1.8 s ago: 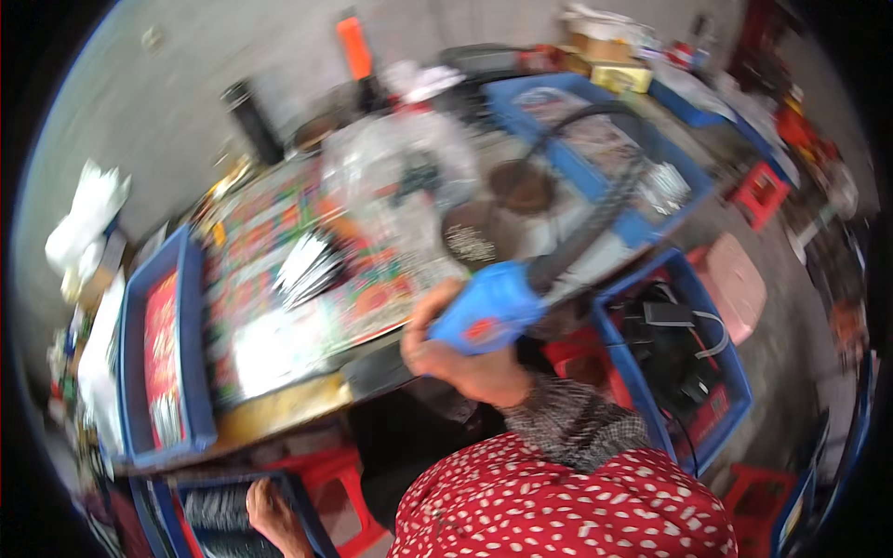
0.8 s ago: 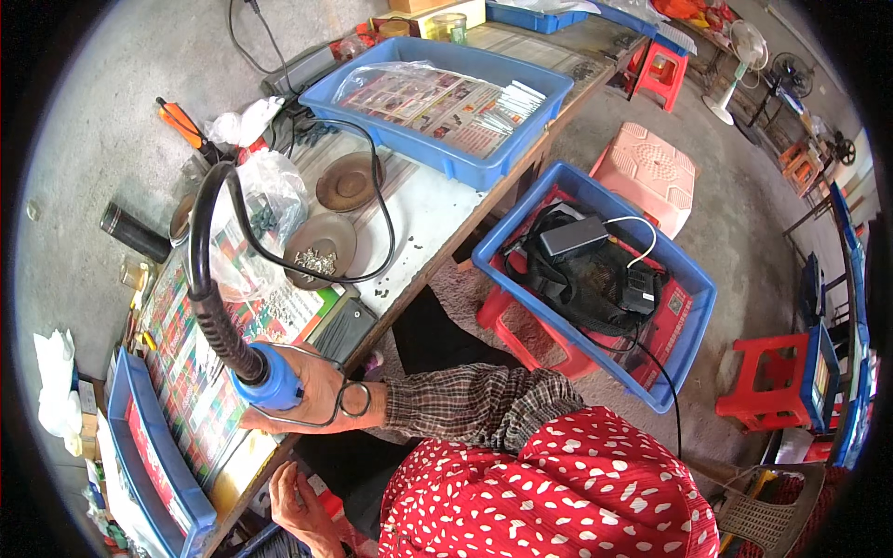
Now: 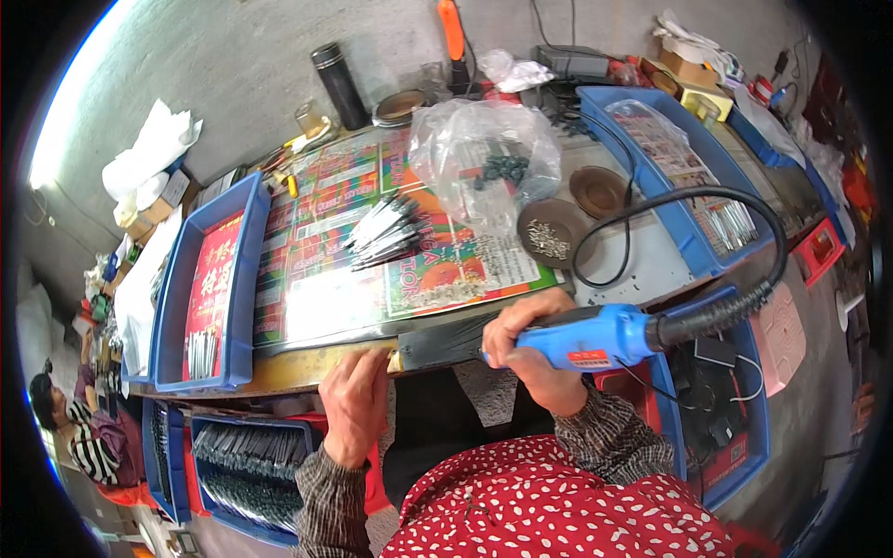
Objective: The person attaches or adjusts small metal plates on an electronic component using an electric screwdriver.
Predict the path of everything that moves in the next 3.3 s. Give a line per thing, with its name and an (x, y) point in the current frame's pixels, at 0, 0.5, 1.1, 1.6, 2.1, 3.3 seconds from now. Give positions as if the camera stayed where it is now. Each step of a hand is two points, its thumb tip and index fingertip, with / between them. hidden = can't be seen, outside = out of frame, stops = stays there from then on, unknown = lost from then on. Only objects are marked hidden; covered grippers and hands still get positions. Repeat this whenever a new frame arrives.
blue electric screwdriver: (579, 342) (590, 338) (588, 329) (589, 329) (585, 294) (573, 252)
left hand: (381, 363)/(384, 351) (392, 259)/(393, 250) (411, 238)/(410, 223) (412, 236)/(409, 223) (389, 225)/(385, 212) (427, 316)/(427, 303)
right hand: (496, 359)/(508, 327) (508, 358)/(531, 320) (536, 354)/(532, 313) (538, 351)/(532, 314) (544, 317)/(532, 284) (528, 255)/(534, 234)

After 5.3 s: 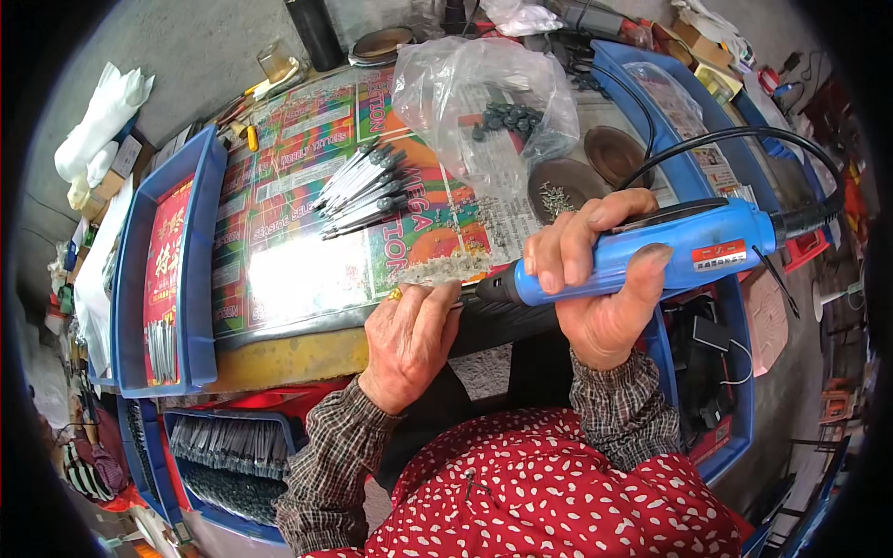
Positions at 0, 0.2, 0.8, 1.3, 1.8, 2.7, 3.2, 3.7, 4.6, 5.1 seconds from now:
blue electric screwdriver: (649, 251) (648, 251) (633, 236) (627, 232) (640, 248) (647, 262) (644, 264) (641, 266) (651, 268) (645, 275)
left hand: (445, 309)/(449, 290) (449, 307)/(458, 289) (447, 317)/(456, 303) (445, 314)/(451, 300) (446, 317)/(453, 308) (443, 321)/(453, 305) (449, 319)/(449, 313) (445, 317)/(457, 295) (447, 317)/(452, 300) (444, 315)/(449, 298)
right hand: (660, 259)/(604, 212) (659, 258)/(605, 209) (596, 230)/(584, 203) (586, 224)/(579, 199) (628, 247)/(598, 207) (655, 274)/(608, 220) unknown

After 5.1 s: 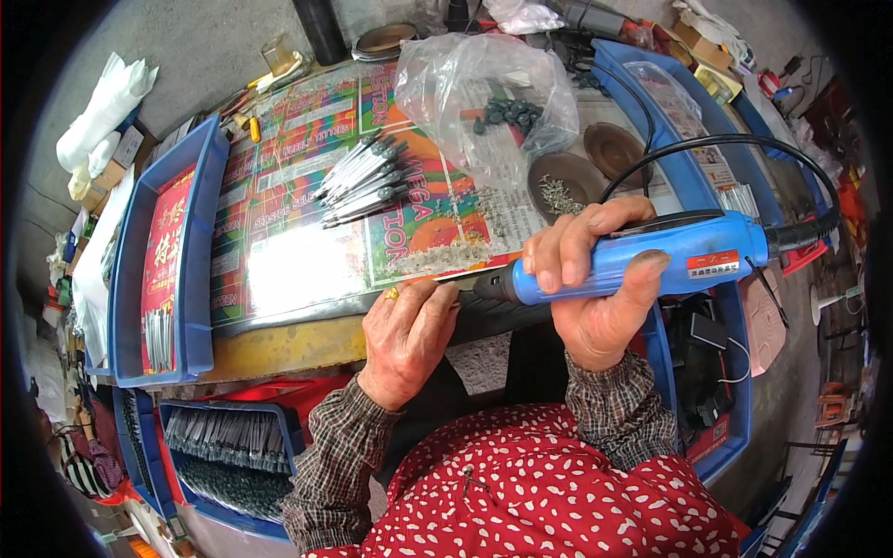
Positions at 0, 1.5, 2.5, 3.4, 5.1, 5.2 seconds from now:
blue electric screwdriver: (645, 258) (667, 287) (593, 355) hidden (497, 376) (478, 357)
metal compass-like part with dark plastic head: (452, 304) (412, 328) (425, 367) (437, 355) stops
left hand: (444, 305)/(449, 287) (423, 328)/(417, 311) (438, 364)/(440, 354) (449, 347)/(456, 349) stops
right hand: (661, 268)/(605, 215) (732, 304)/(641, 236) (554, 406)/(543, 300) unknown

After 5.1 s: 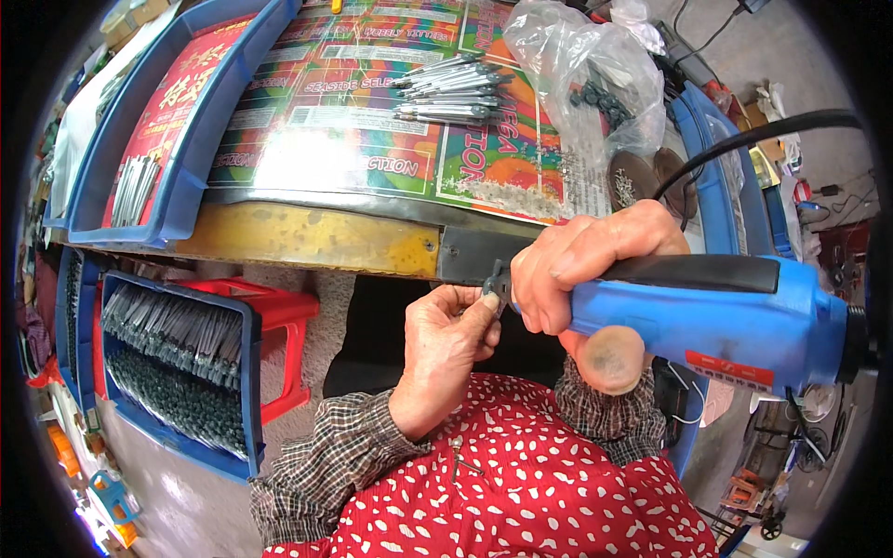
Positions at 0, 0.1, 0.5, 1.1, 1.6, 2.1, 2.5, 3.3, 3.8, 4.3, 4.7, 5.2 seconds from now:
blue electric screwdriver: (691, 315) (686, 291) (705, 328) (732, 291) (726, 278) (724, 267) (725, 259) (710, 242) (717, 248) (731, 260) stops
metal compass-like part with dark plastic head: (494, 296) (493, 293) (493, 291) (383, 210) (284, 196) (325, 167) stops
metal compass-like part with dark plastic head: hidden hidden hidden hidden hidden hidden hidden (465, 141) (508, 231) (510, 246) (513, 244) hidden
left hand: (495, 294)/(493, 302) (494, 293)/(491, 301) (494, 295)/(495, 302) (379, 216)/(376, 206) (376, 134)/(380, 121) (462, 121)/(470, 103) (458, 119)/(465, 102) (473, 154)/(470, 135) (495, 232)/(513, 216) (496, 250)/(511, 240) (498, 247)/(514, 235) (497, 249)/(524, 228)
right hand: (578, 383)/(571, 250) (610, 355)/(578, 230) (671, 383)/(622, 263) (726, 327)/(673, 252) (701, 290)/(679, 235) (717, 274)/(673, 232) (705, 262)/(683, 222) (687, 224)/(676, 197) (709, 238)/(687, 202) (755, 277)/(708, 214) (755, 278)/(708, 213) (761, 287)/(708, 223)

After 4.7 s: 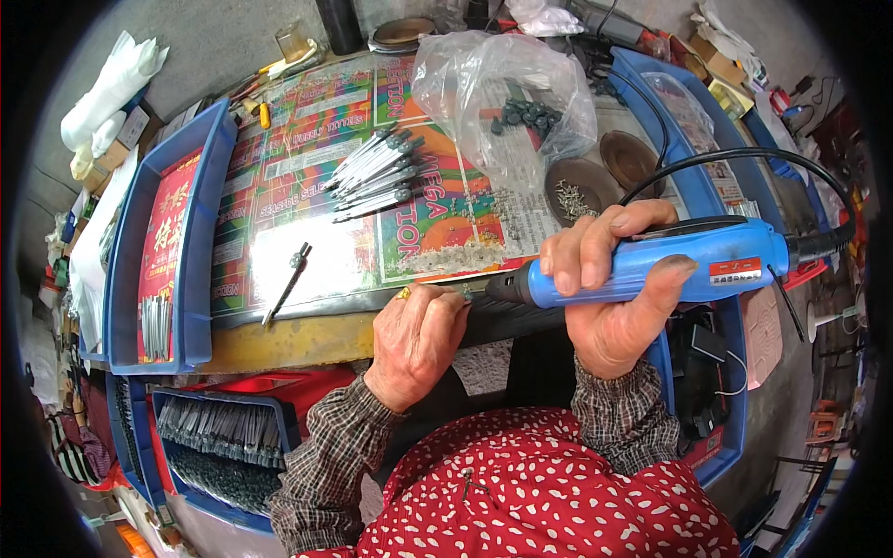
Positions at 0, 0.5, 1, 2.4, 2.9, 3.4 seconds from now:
blue electric screwdriver: (664, 262) (669, 267) (679, 275) (683, 277) (684, 277) hidden
right hand: (691, 278)/(625, 215) (708, 284)/(627, 228) (717, 288)/(641, 235) (703, 287)/(643, 231) (715, 289)/(642, 240) unknown

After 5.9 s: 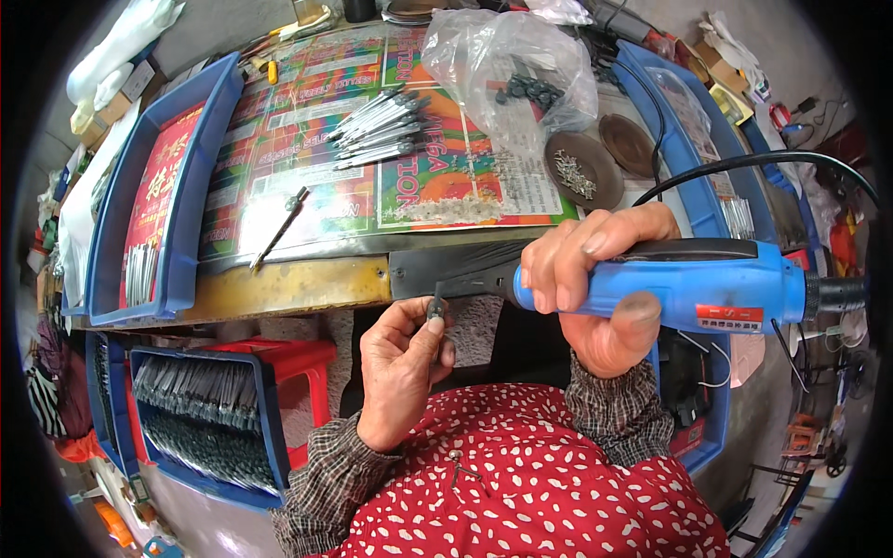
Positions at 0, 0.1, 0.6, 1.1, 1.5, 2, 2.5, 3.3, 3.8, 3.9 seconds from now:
blue electric screwdriver: (667, 285) (665, 287) (650, 289) (633, 288) (620, 287) (608, 285) (599, 272) (583, 279) (576, 265) (569, 268)
metal compass-like part with dark plastic head: (435, 315) (435, 315) (446, 318) (452, 310) (454, 307) stops
left hand: (439, 316)/(445, 310) (439, 316)/(443, 312) (451, 312)/(457, 309) (454, 306)/(459, 310) (457, 304)/(461, 310) stops
right hand: (656, 320)/(595, 234) (650, 329)/(593, 241) (640, 333)/(584, 242) unknown

